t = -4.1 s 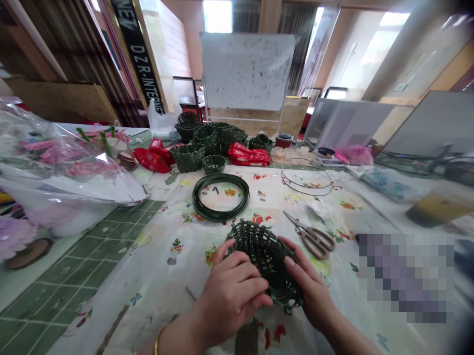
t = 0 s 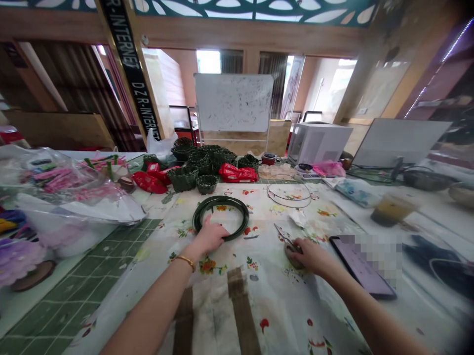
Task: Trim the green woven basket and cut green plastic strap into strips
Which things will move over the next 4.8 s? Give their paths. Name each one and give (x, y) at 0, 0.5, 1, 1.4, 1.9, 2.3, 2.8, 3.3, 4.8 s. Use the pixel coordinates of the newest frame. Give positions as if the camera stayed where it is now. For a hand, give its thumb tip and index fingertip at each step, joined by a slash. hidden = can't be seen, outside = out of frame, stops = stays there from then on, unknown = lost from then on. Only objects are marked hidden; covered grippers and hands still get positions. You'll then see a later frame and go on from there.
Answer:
scissors with brown handles: (289, 244) (288, 243) (288, 246) (292, 252) (305, 244) (287, 258) (270, 277) (271, 271) (257, 290)
coil of green plastic strap: (221, 218) (222, 215) (221, 215) (224, 217) (235, 220) (226, 217) (226, 217) (222, 215) (221, 216)
left hand: (225, 237)/(224, 229) (231, 227)/(228, 219) (228, 218)/(225, 212) (222, 199)/(219, 199) (224, 192)/(232, 191) (247, 227)/(250, 225) (214, 213)/(215, 209) (201, 213)/(196, 204) (205, 217)/(204, 214)
right hand: (292, 252)/(295, 248) (290, 249)/(294, 247) (289, 249)/(292, 244) (295, 257)/(300, 262) (296, 253)/(294, 253) (274, 272)/(278, 260) (265, 296)/(272, 286) (275, 295)/(278, 286) (275, 304)/(274, 296)

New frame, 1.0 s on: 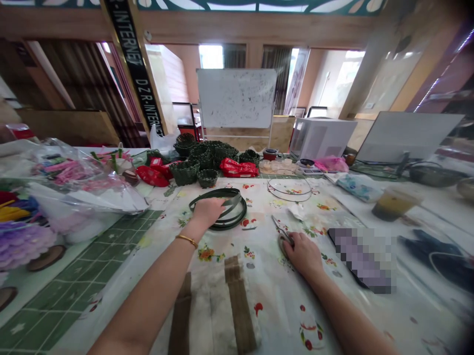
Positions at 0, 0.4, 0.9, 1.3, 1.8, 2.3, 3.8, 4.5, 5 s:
scissors with brown handles: (284, 236) (288, 241) (299, 233) (281, 246) (266, 266) (273, 260) (259, 280) (277, 265) (275, 280)
coil of green plastic strap: (220, 207) (222, 208) (232, 210) (224, 207) (224, 208) stops
left hand: (226, 209)/(223, 203) (220, 190)/(217, 190) (220, 181)/(228, 181) (244, 216)/(246, 214) (212, 204)/(213, 199) (199, 204)/(195, 196) (204, 208)/(203, 205) (195, 204)/(195, 202) (197, 202)/(200, 202)
right hand: (286, 240)/(289, 236) (291, 248)/(296, 253) (291, 242)/(290, 243) (267, 258)/(272, 248) (258, 281)/(266, 272) (268, 279)/(272, 273) (269, 289)/(268, 282) (270, 280)/(280, 277) (274, 296)/(278, 289)

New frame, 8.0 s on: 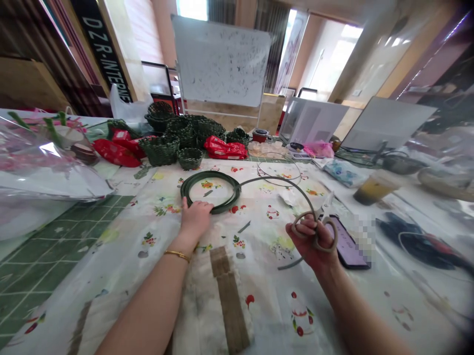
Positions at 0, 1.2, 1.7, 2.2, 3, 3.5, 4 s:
scissors with brown handles: (317, 227) (270, 237) (294, 221) (298, 225) stops
coil of green plastic strap: (211, 192) (210, 193) (209, 194) (207, 195) (205, 196) stops
green plastic strap strips: (302, 192) (250, 243) (255, 246) (262, 223) (293, 185) (293, 203) (275, 201)
left hand: (213, 214)/(221, 210) (188, 199)/(177, 193) (185, 203)/(180, 202) (180, 197)/(177, 198) unknown
right hand: (318, 219)/(310, 224) (274, 243)/(281, 242) (301, 224)/(303, 219) (276, 240)/(275, 241) (299, 226)/(300, 220) (308, 233)/(299, 246) (287, 234)/(281, 217)

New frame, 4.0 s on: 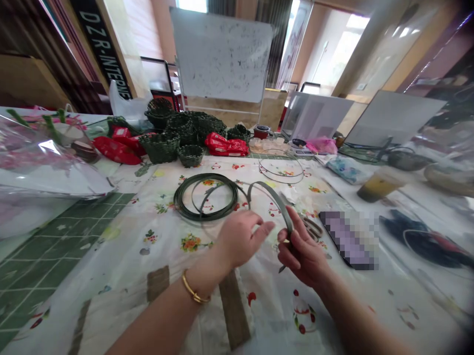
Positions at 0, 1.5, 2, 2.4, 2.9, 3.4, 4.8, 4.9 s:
coil of green plastic strap: (207, 197) (204, 199) (205, 198) (207, 199) (207, 194) (203, 196) (198, 188) (200, 186)
green plastic strap strips: (277, 199) (238, 215) (238, 216) (238, 216) (224, 215) (219, 228) (191, 243) (194, 247)
left hand: (270, 225)/(265, 227) (243, 197)/(250, 212) (237, 197)/(244, 208) (235, 193)/(240, 217) (211, 179)/(217, 192) (148, 162)/(148, 172) (200, 172)/(202, 181) (211, 178)/(211, 187)
right hand: (290, 232)/(283, 215) (276, 246)/(256, 263) (278, 256)/(257, 260) (269, 254)/(262, 270) (269, 251)/(264, 256) (269, 261)/(269, 272) unknown

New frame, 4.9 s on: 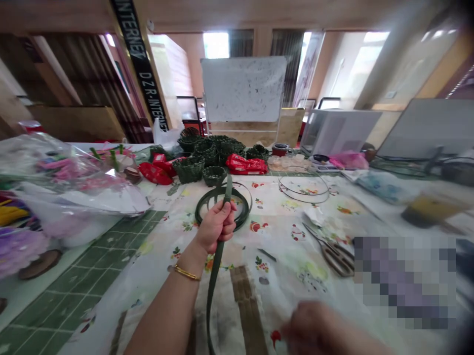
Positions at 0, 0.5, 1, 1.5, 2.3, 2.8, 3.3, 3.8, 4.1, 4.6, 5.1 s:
scissors with brown handles: (333, 252) (330, 255) (309, 273) (311, 281) (307, 263) (323, 261) stops
coil of green plastic strap: (222, 207) (233, 212) (241, 221) stops
green plastic strap strips: (215, 268) (217, 277) (214, 282) (216, 287) (214, 291) (258, 272) (336, 216) (332, 219) (294, 229) (298, 229) (309, 238)
left hand: (232, 200)/(232, 208) (258, 224)/(256, 235) (264, 234)/(260, 244) (274, 245)/(274, 256) (257, 225)/(258, 235) (231, 209)/(237, 214) (257, 251)/(254, 250) (267, 247)/(272, 258) (297, 271)/(303, 279) (268, 220)/(272, 221) (276, 254)/(274, 262)

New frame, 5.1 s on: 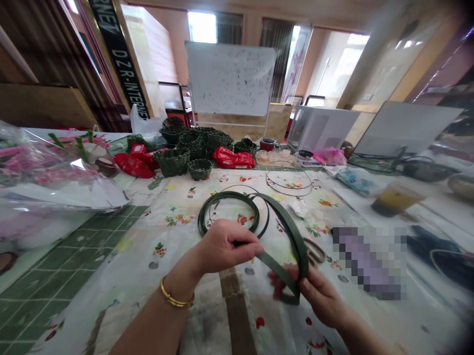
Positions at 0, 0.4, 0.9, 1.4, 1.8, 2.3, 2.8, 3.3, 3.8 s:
green plastic strap strips: (293, 229) (309, 213) (296, 226) (259, 236) (249, 228) (251, 232) (247, 232) (244, 243) (242, 227)
left hand: (261, 245)/(259, 253) (279, 242)/(272, 261) (258, 222)/(268, 227) (246, 210)/(255, 218) (226, 202)/(237, 205) (229, 205)/(241, 212) (242, 205)/(247, 218) (226, 207)/(234, 229) (250, 216)/(254, 243)
right hand: (300, 279)/(287, 283) (300, 258)/(292, 255) (301, 271)/(292, 273) (282, 279)/(281, 277) (277, 269)/(272, 265) (278, 273)/(269, 266) (275, 279)/(263, 268) (276, 273)/(261, 265) (279, 274)/(268, 284)

